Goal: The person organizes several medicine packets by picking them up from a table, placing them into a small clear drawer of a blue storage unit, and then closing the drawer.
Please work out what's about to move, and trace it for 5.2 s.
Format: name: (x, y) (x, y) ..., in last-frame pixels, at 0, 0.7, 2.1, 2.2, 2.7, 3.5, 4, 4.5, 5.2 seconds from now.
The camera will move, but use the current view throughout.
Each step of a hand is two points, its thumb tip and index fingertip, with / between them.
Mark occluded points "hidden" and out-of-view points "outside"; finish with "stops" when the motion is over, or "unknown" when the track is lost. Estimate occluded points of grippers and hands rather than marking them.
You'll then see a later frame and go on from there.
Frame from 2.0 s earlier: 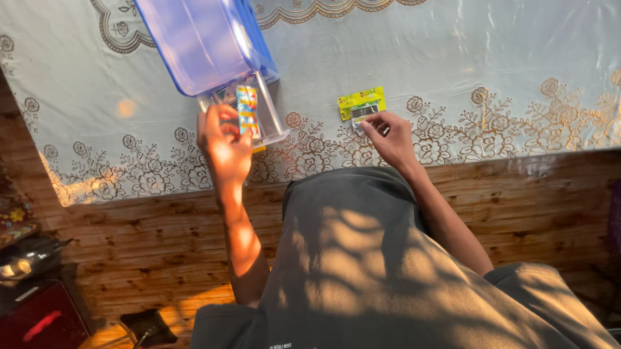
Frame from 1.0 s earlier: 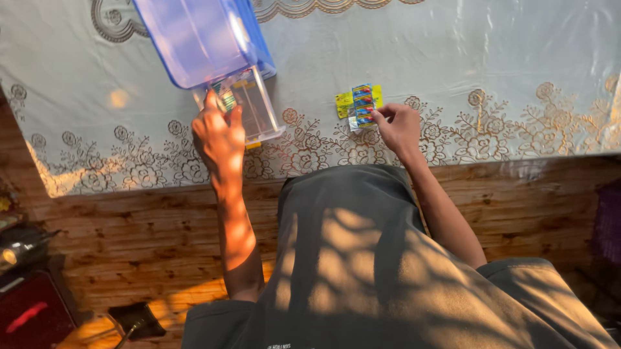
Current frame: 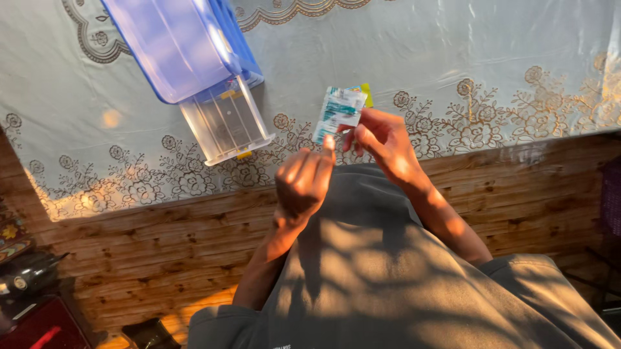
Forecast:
white and teal medicine packet: (340, 114) (352, 107) (341, 100) stops
silver strip with red stripe: hidden hidden (363, 130) (374, 127) (349, 140) (365, 124) (375, 107) (351, 104) (346, 120)
small pink-red packet: hidden hidden (220, 111) (220, 111) (220, 111) (268, 113) (349, 113) (336, 118) hidden
left hand: (328, 143)/(326, 146) (241, 99)/(232, 90) (345, 153)/(358, 134) (348, 150)/(364, 133) (256, 113)/(244, 95) (265, 121)/(255, 121) (344, 121)/(339, 121) (330, 118)/(325, 106) (273, 155)/(278, 148)
right hand: (354, 127)/(342, 125) (360, 103)/(360, 110) (381, 111)/(352, 113) (390, 113)/(366, 111) (357, 145)/(355, 130) (371, 137)/(375, 123) (383, 122)/(385, 109) (361, 112)/(367, 98) (311, 161)/(315, 133)

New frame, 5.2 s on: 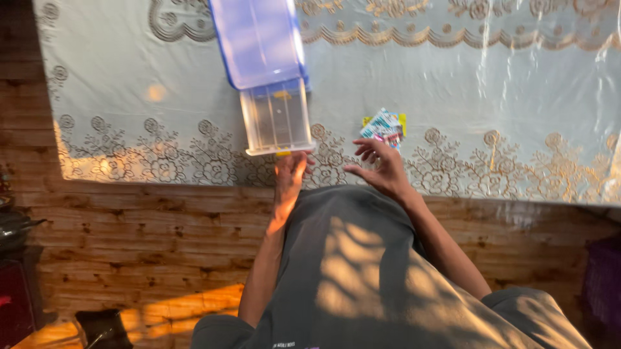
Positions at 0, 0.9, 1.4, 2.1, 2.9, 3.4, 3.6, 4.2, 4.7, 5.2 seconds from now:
blue and orange capsule strip: (379, 134) (379, 134) (379, 134) (379, 134) (379, 134) (379, 134) (379, 134) (379, 134) (379, 134) (395, 127)
white and teal medicine packet: (380, 125) (380, 125) (380, 125) (383, 120) (289, 118) (266, 109) (259, 110) (253, 104) (260, 106) (260, 106)
silver strip with red stripe: (388, 139) (386, 144) (387, 139) (371, 148) stops
left hand: (306, 157)/(311, 153) (330, 167)/(329, 165) (372, 140)/(368, 128) (379, 145)/(377, 136) (256, 154)/(253, 150) (233, 167)/(234, 155) (231, 165)/(233, 156) (245, 165)/(234, 155) (292, 131)/(269, 102) (384, 165)/(385, 157)
right hand: (347, 168)/(356, 144) (379, 147)/(399, 131) (393, 146)/(401, 136) (395, 139)/(397, 126) (292, 145)/(292, 143) (246, 134)/(258, 128) (241, 136)/(238, 117) (243, 132)/(232, 103) (376, 151)/(380, 146) (387, 153)/(393, 139)

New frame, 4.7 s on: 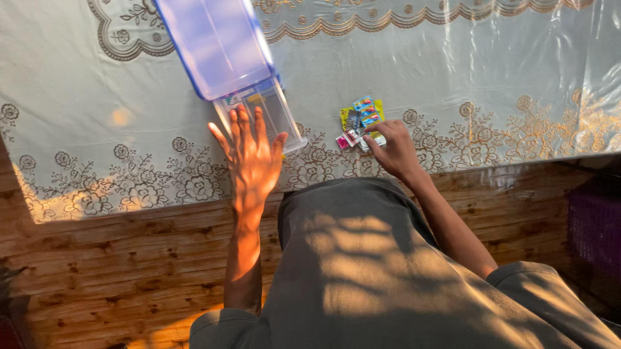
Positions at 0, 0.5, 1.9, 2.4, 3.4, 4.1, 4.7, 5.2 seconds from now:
blue and orange capsule strip: (367, 112) (377, 112) (390, 110) (388, 121) (261, 119) (271, 119) stops
silver strip with red stripe: (351, 138) (351, 138) (351, 138) (351, 138) (351, 138) (351, 138) (349, 148) (341, 150)
small pink-red packet: (343, 142) (343, 142) hidden hidden hidden hidden hidden (348, 154)
small silver-blue blister pack: (352, 120) (352, 120) (352, 120) (352, 120) (352, 120) (352, 120) (354, 136) (341, 134)
left hand: (284, 133)/(255, 107) (380, 150)/(379, 142) (383, 136)/(377, 129) (388, 151)/(385, 153) (271, 194)/(259, 186) (351, 169)/(354, 155) (353, 155)/(353, 140) (352, 154)/(347, 145)
right hand: (367, 138)/(369, 132) (376, 138)/(379, 123) (400, 127)/(403, 125) (407, 153)/(409, 145) (260, 136)/(256, 130) (385, 146)/(392, 136) (363, 144)/(364, 124) (357, 144)/(354, 131)

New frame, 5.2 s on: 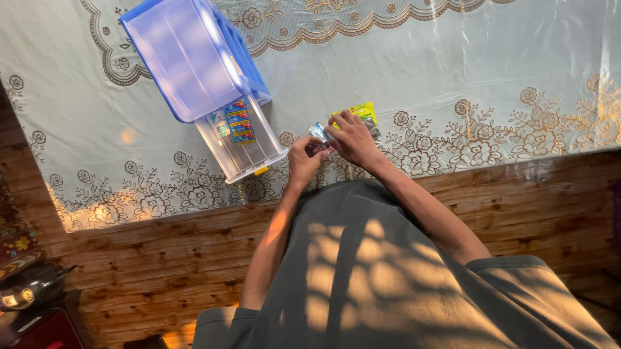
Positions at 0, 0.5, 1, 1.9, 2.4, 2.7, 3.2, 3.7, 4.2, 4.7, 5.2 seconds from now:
silver strip with red stripe: (321, 147) (318, 170) (283, 174) (201, 185) (214, 163) (220, 149) (233, 131) (236, 128) (233, 129) stops
small pink-red packet: (328, 151) (333, 172) (300, 179) (229, 183) (244, 158) (256, 144) (259, 145) (237, 126) (239, 125) stops
small silver-blue blister pack: (318, 132) (320, 139) (321, 144) (225, 124) (217, 121) (217, 121) (217, 121) (217, 121) (217, 121) (217, 121) hidden
left hand: (327, 152)/(321, 143) (330, 175)/(326, 167) (291, 180)/(292, 175) (211, 187)/(208, 177) (214, 162)/(222, 155) (225, 148)/(224, 141) (245, 134)/(223, 118) (241, 135)/(239, 132) (236, 135)/(232, 134) (240, 147)/(243, 150) (236, 149)/(226, 135)
right hand: (330, 142)/(326, 129) (328, 148)/(327, 136) (323, 157)/(325, 132) (244, 136)/(220, 110) (238, 164)/(240, 155) (248, 149)/(249, 141) (251, 149)/(251, 136) (231, 133)/(223, 122) (236, 132)/(222, 123) (237, 137)/(231, 128) (245, 137)/(234, 123)

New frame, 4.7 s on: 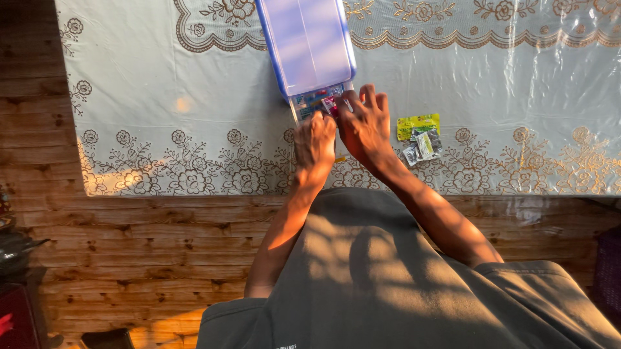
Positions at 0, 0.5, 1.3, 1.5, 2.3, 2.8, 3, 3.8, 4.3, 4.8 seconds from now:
small pink-red packet: (333, 105) (333, 103) (339, 101) (340, 101) (334, 93) (334, 86) stops
foil blister pack with yellow label: (424, 144) (424, 144) (424, 144) (424, 144) (424, 144) (424, 144) (424, 144) (422, 142) (466, 147) (421, 142)
left hand: (331, 124)/(329, 129) (326, 125)/(325, 109) (330, 121)/(331, 105) (324, 123)/(325, 111) (330, 118)/(329, 98) (331, 124)/(331, 104) (334, 120)/(335, 104) (423, 147)/(423, 129) (462, 137)/(460, 136) (414, 138)/(410, 123)
right hand: (336, 113)/(336, 103) (340, 116)/(336, 100) (341, 123)/(339, 117) (342, 122)/(339, 119) (342, 117)/(337, 107) (340, 117)/(338, 101) (346, 121)/(345, 111) (429, 147)/(435, 144) (485, 136)/(474, 136) (447, 132)/(429, 137)

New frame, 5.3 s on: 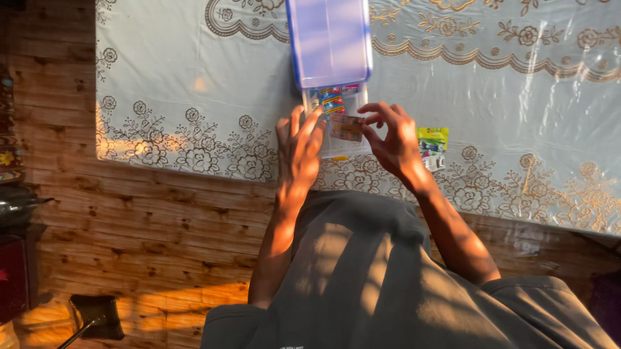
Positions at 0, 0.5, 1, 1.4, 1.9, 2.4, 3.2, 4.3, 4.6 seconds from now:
silver foil blister pack: hidden hidden hidden hidden (435, 156) (449, 156) (483, 157) (315, 141) (329, 134)
left hand: (318, 131)/(319, 121) (321, 121)/(325, 111) (317, 132)/(322, 116) (392, 149)/(393, 138) (418, 161)/(417, 147) (415, 155)/(415, 149) (447, 156)/(445, 154) (303, 143)/(303, 131) (358, 143)/(352, 142)
right hand: (361, 126)/(363, 112) (357, 129)/(357, 119) (347, 121)/(348, 116) (418, 128)/(424, 126) (428, 163)/(442, 159) (443, 163)/(452, 160) (477, 168)/(477, 160) (335, 133)/(335, 128) (405, 128)/(410, 126)

